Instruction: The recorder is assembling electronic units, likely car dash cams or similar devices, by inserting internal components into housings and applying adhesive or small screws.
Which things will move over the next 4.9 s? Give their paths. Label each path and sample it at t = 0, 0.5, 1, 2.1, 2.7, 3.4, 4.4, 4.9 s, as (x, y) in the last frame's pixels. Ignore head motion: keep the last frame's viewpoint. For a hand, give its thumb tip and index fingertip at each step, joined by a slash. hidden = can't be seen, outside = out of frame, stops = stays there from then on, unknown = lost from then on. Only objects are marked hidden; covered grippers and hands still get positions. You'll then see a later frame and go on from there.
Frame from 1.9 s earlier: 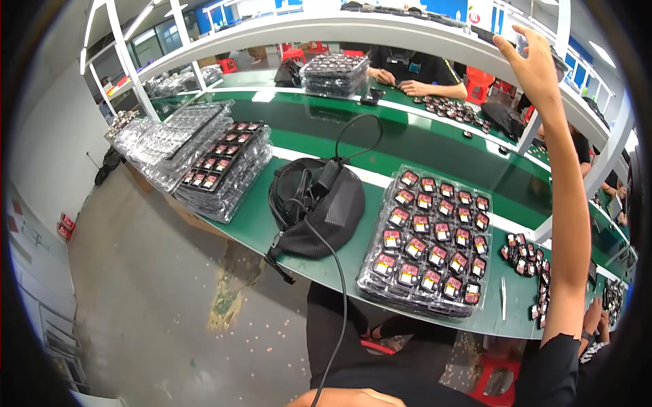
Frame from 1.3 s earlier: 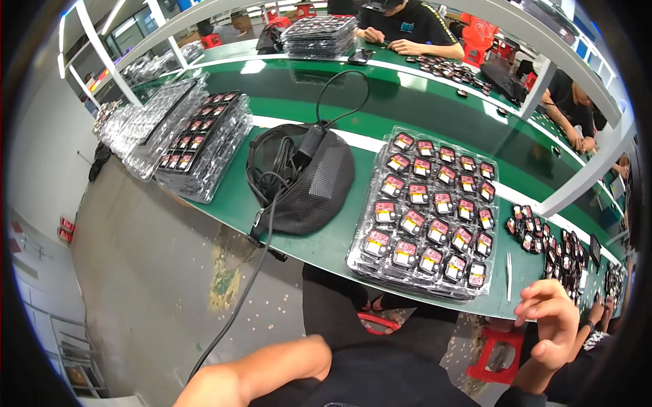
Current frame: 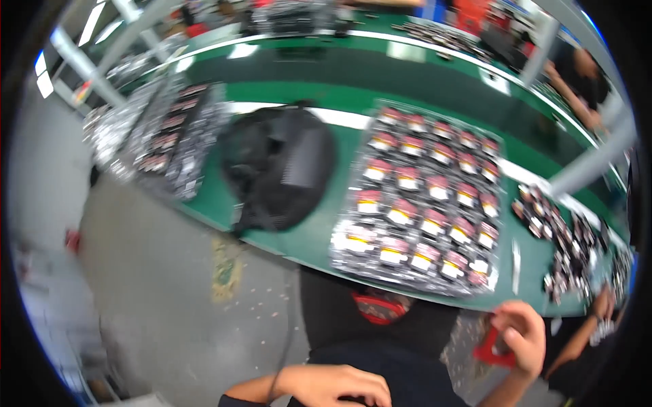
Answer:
clear plastic compartment tray: (132, 122) (130, 117) (135, 112) (474, 152) (432, 198) stops
left hand: outside/(381, 406) (114, 170)/(110, 156) (103, 160)/(102, 152) (360, 308)/(377, 303) (180, 122)/(177, 108) (179, 69)/(173, 57) (190, 86)/(183, 78) (191, 82)/(183, 77)
right hand: (507, 334)/(503, 311) (498, 327)/(495, 301) (505, 325)/(503, 304) (546, 238)/(549, 203) (496, 210)/(511, 187) (556, 278)/(566, 267) unknown

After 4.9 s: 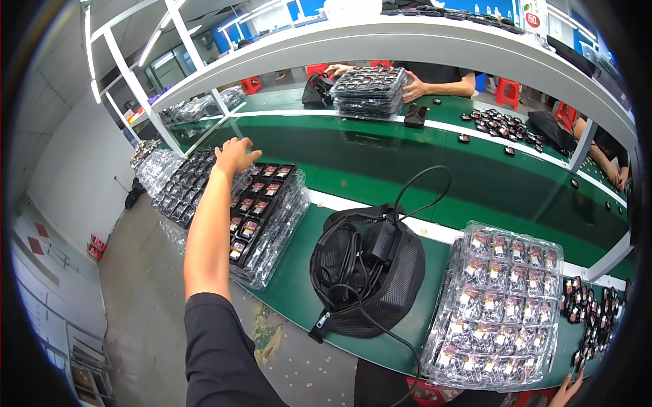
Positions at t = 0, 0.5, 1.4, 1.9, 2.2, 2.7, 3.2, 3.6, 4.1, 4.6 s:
metal tweezers: (554, 351) (554, 351) (554, 351) (554, 351) (554, 346) (554, 347) (563, 330) (569, 317) (587, 328) hidden
left hand: (258, 157)/(250, 148) (161, 164)/(156, 161) outside (477, 385)/(485, 357) (474, 376)/(484, 350) outside/(399, 376) outside/(384, 406) outside outside outside

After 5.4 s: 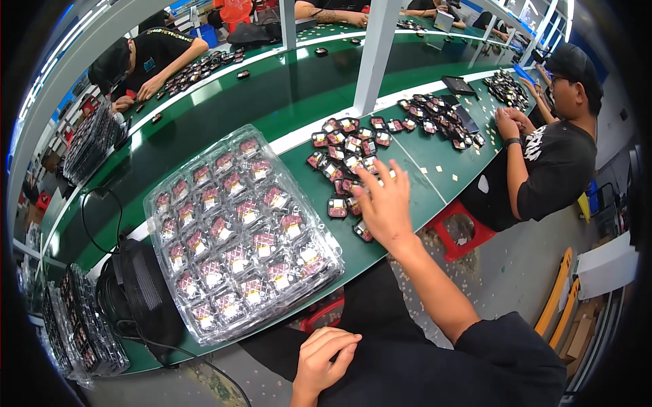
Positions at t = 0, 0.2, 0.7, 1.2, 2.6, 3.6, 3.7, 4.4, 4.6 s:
metal tweezers: hidden hidden hidden (377, 319) (302, 329) (298, 331) (298, 331) (401, 226) (401, 228)
black housing with red circuit board: (364, 231) (364, 231) (364, 248) (341, 331) (300, 341) (298, 341) (299, 341) (203, 336) (198, 317)
left hand: (352, 341)/(355, 336) (350, 341)/(353, 336) (349, 341)/(348, 335) (349, 352)/(318, 309) (315, 357)/(286, 323) (317, 353)/(286, 322) (318, 352)/(287, 323) (232, 329)/(204, 341) (221, 316)/(201, 323)
right hand: (357, 191)/(362, 172) (370, 211)/(375, 196) (367, 261)/(370, 242) (353, 344)/(348, 300) (328, 327)/(322, 320) (323, 328)/(318, 322) (324, 327)/(319, 323) (403, 218)/(407, 208) (400, 221)/(406, 212)

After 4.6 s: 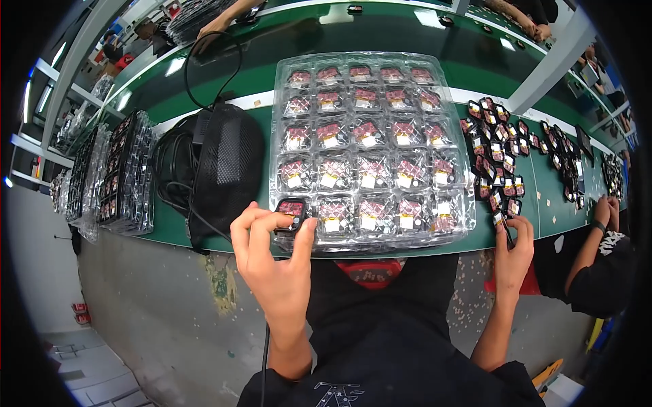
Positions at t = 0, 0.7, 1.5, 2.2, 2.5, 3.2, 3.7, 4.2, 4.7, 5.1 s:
metal tweezers: (508, 233) (505, 240) (448, 299) (423, 312) (411, 316) (397, 286) (397, 284) (400, 284) (398, 282) (460, 257)
black housing with red circuit board: (499, 221) (502, 228) (430, 273) (391, 290) (379, 300) (385, 299) (383, 296) (385, 296) (386, 291) (343, 256)
left hand: (310, 225)/(286, 222) (305, 229)/(289, 223) (285, 220)/(262, 205) (355, 314)/(283, 260) (390, 330)/(376, 270) (398, 330)/(374, 275) (394, 322)/(374, 269) (398, 322)/(381, 268) (399, 318)/(377, 263) (369, 272)/(331, 259)
right hand: (504, 226)/(512, 222) (495, 234)/(509, 227) (412, 296)/(447, 265) (382, 315)/(411, 283) (378, 330)/(398, 286) (407, 285)/(406, 275) (402, 290)/(403, 276) (405, 288)/(405, 276) (406, 287)/(406, 274) (452, 258)/(461, 244)

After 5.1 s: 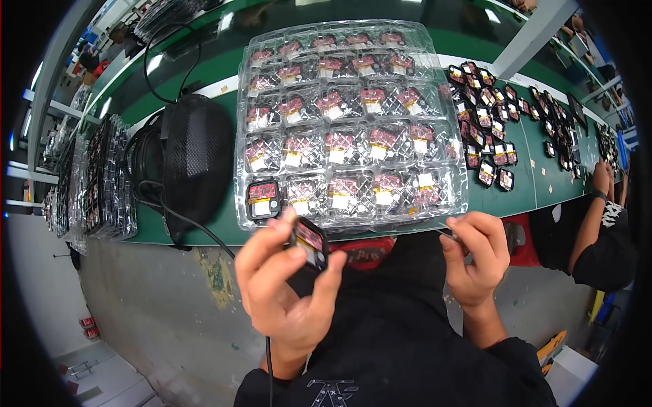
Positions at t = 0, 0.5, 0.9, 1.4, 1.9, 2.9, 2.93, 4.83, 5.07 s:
metal tweezers: (448, 234) (432, 221) (423, 217) hidden hidden (395, 257) stops
black housing with red circuit board: (310, 243) (305, 201) (301, 193) stops
black housing with red circuit board: (486, 174) (486, 174) (486, 174) (484, 173) (467, 180) (378, 272) stops
left hand: (344, 258)/(296, 248) (318, 227)/(303, 207) (308, 208)/(296, 200) (367, 300)/(366, 293) (420, 293)/(433, 290) (390, 295)/(367, 244) (390, 295)/(368, 244) (387, 290)/(368, 243) (389, 290)/(368, 241)
right hand: (439, 235)/(447, 220) (424, 222)/(432, 197) (422, 217)/(424, 198) (470, 172)/(481, 157) (460, 188)/(472, 176) (399, 258)/(403, 246) stops

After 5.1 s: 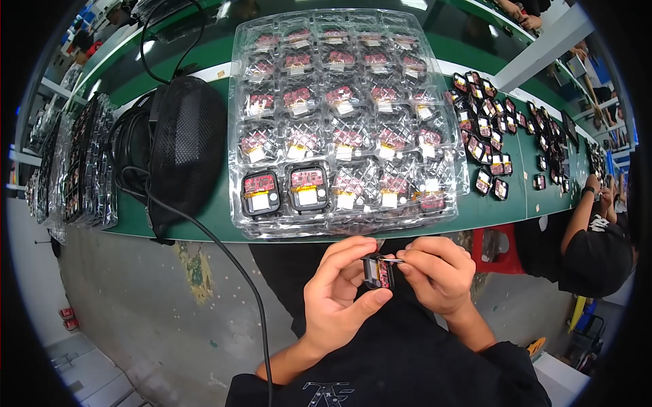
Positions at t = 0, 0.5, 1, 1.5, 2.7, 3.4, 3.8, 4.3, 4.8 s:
metal tweezers: (395, 260) (399, 258) (456, 219) (443, 213) (464, 222) (415, 268) (406, 259) (403, 261) (404, 264)
black housing with red circuit board: (379, 272) (387, 271) (368, 208) (357, 198) (355, 189) stops
black housing with red circuit board: (483, 181) (483, 181) (483, 181) (483, 181) (462, 200) (390, 272) (390, 269) (388, 271) (387, 274)
left hand: (389, 294)/(371, 244) (399, 295)/(381, 243) (381, 223)/(369, 201) (361, 230)/(356, 194) (427, 296)/(438, 290) (390, 298)/(378, 246) (390, 294)/(376, 242) (384, 295)/(370, 246) (387, 299)/(373, 246)
right hand: (397, 263)/(403, 254) (401, 261)/(406, 251) (441, 219)/(452, 197) (427, 215)/(443, 190) (456, 212)/(469, 208) (402, 287)/(418, 257) (413, 263)/(422, 253) (410, 265)/(419, 256) (407, 271)/(416, 260)

